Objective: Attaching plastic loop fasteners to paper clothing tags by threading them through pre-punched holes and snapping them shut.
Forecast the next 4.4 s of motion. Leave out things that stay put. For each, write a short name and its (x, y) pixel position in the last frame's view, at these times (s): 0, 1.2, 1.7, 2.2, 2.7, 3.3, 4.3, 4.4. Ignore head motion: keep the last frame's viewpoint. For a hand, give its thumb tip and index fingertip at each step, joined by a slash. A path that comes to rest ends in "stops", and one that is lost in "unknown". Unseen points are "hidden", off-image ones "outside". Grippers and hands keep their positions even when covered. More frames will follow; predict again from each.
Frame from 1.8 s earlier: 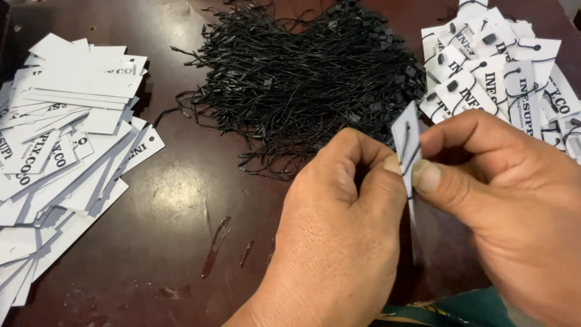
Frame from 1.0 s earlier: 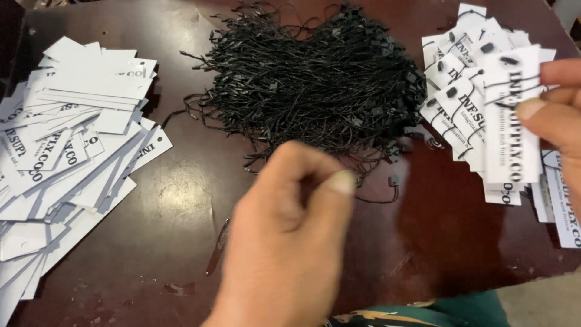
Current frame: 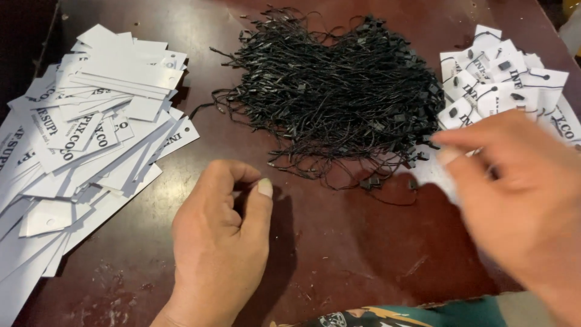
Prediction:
black loop fastener cord: (396, 203) (390, 200) (406, 186) (429, 167) (359, 180) (270, 196) (272, 205) (274, 204)
left hand: (261, 186)/(256, 183) (264, 189)/(259, 190) (393, 183)/(397, 162) (264, 121)/(259, 128) (255, 183)/(264, 173) (269, 200)/(258, 206) (190, 180)/(153, 174) (181, 167)/(138, 145)
right hand: (457, 150)/(453, 134) (418, 191)/(414, 188) (437, 154)/(446, 143) (460, 169)/(464, 162) (400, 169)/(399, 131) (278, 197)/(269, 197) (280, 206)/(279, 212) (282, 204)/(282, 209)

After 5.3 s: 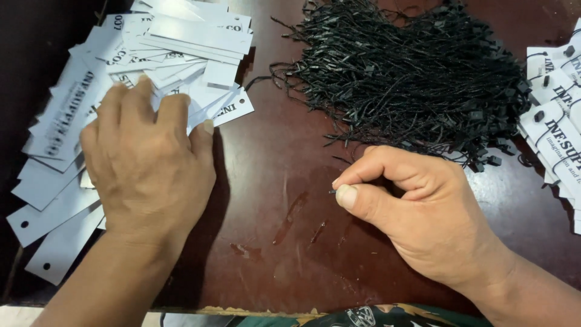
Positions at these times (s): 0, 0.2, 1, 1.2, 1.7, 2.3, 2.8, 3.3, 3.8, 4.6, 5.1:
black loop fastener cord: (333, 191) (333, 191) (346, 177) (349, 176) (367, 164) (391, 148) (392, 151) hidden hidden (426, 167) (406, 179)
white printed paper tag: hidden hidden (264, 129) (319, 152) (343, 164) (376, 181) (381, 179) (386, 181) (373, 223) (431, 227) (514, 195)
left hand: (201, 127)/(180, 114) (198, 120)/(163, 108) (213, 161)/(211, 163) (262, 173)/(264, 166) (340, 177)/(357, 163) (374, 194)/(385, 154) (377, 192)/(394, 145) (379, 199)/(404, 150) (390, 155)/(394, 164) (405, 151)/(396, 174) (303, 168)/(300, 180)
right hand: (341, 191)/(338, 196) (341, 192)/(338, 197) (351, 178)/(352, 188) (354, 178)/(355, 185) (353, 180)/(358, 193) (398, 148)/(406, 153) (400, 151)/(404, 160) (407, 148)/(410, 160) (392, 158)/(396, 169) (448, 176)/(427, 155) (530, 142)/(531, 121)

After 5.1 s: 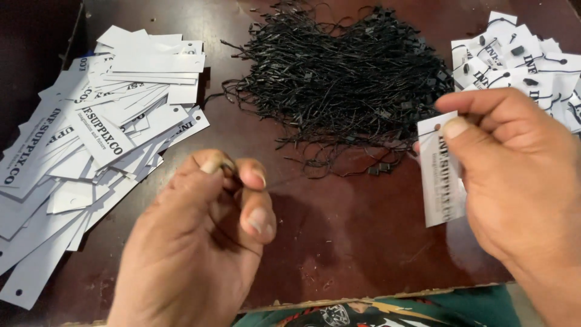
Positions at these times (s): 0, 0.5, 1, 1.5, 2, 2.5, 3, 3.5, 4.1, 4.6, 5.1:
black loop fastener cord: (336, 166) (355, 169) (384, 160) (392, 141) (426, 135) (421, 128) (405, 121) (423, 126) (542, 83) stops
white printed paper tag: (443, 170) (471, 173) (489, 178) (488, 164) (432, 158) (435, 156) (415, 176) (423, 148) (540, 115) stops
left hand: (233, 166)/(226, 176) (255, 167)/(250, 179) (294, 160)/(290, 165) (311, 157)/(312, 164) (324, 155)/(331, 164) (343, 154)/(348, 169) (389, 151)/(389, 174) (399, 148)/(396, 168) (254, 141)/(251, 152) (248, 148)/(245, 157) (247, 151)/(246, 159)
right hand: (447, 121)/(445, 103) (464, 133)/(457, 118) (457, 137)/(429, 110) (500, 111)/(451, 117) (438, 136)/(426, 126) (444, 139)/(417, 145) (420, 154)/(414, 128) (428, 147)/(416, 148) (550, 95)/(568, 90) (513, 97)/(518, 89) (389, 165)/(375, 151)

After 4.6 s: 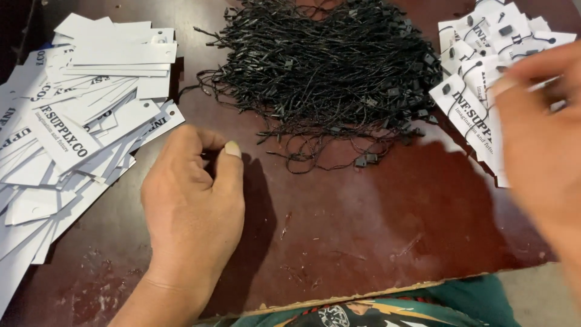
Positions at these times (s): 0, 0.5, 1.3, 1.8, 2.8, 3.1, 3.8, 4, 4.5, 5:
black loop fastener cord: (336, 168) (339, 167) (367, 148) (377, 136) (362, 132) (349, 134) (335, 131) (327, 147) (330, 141) (326, 147)
left hand: (227, 147)/(224, 158) (226, 151)/(225, 159) (341, 161)/(351, 94) (332, 113)/(330, 119) (289, 124)/(270, 134) (259, 115)/(266, 133) (324, 125)/(314, 131) (315, 133)/(314, 135) (322, 125)/(313, 124) (231, 126)/(218, 121)
right hand: (503, 85)/(507, 75) (377, 159)/(362, 146) (390, 137)/(390, 136) (427, 137)/(406, 133) (432, 137)/(434, 130) (427, 142)/(428, 133) (331, 146)/(311, 129) (329, 157)/(322, 145) (321, 153)/(328, 146) (335, 145)/(339, 162)

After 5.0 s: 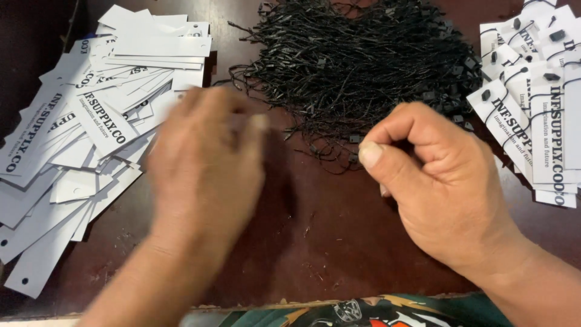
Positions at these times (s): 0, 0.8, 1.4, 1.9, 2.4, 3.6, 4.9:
black loop fastener cord: (360, 150) (345, 169) (347, 172) (346, 173) (351, 165) (371, 149) (368, 153)
white printed paper tag: (156, 113) (156, 113) (156, 113) (176, 94) (251, 147) (358, 171) (357, 181)
left hand: (263, 122)/(250, 117) (163, 126)/(146, 137) (181, 115)/(149, 116) (140, 100)/(142, 130) (229, 158)/(242, 115) (346, 191)/(371, 145) (354, 204)/(369, 153)
right hand: (368, 148)/(372, 165) (356, 169)/(356, 178) (357, 170)/(359, 179) (356, 171)/(358, 181) (360, 162)/(362, 169) (378, 148)/(383, 156) (374, 153)/(378, 160)

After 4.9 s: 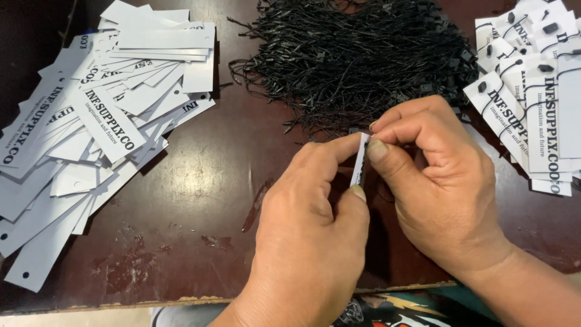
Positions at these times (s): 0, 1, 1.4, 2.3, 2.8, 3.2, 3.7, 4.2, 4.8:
black loop fastener cord: (368, 141) (343, 143) (303, 173) (344, 176) (350, 173) (375, 170) (399, 144) (418, 135) (477, 130)
white printed paper tag: (359, 163) (365, 204) (353, 189) (410, 154) (418, 154) (424, 154) (463, 134) (468, 149) (486, 150)
left hand: (355, 189)/(369, 140) (307, 111)/(322, 125) outside (236, 150)/(232, 168) (266, 143)/(263, 159) (294, 128)/(287, 129) (308, 135)/(312, 137) (357, 141)/(367, 151) (385, 141)/(388, 160)
right hand: (374, 140)/(378, 148) (365, 178)/(377, 159) (340, 215)/(363, 180) (422, 149)/(433, 141) (421, 156)/(405, 142) (440, 160)/(403, 136) (469, 129)/(415, 120) (473, 125)/(447, 118) (504, 145)/(421, 134)

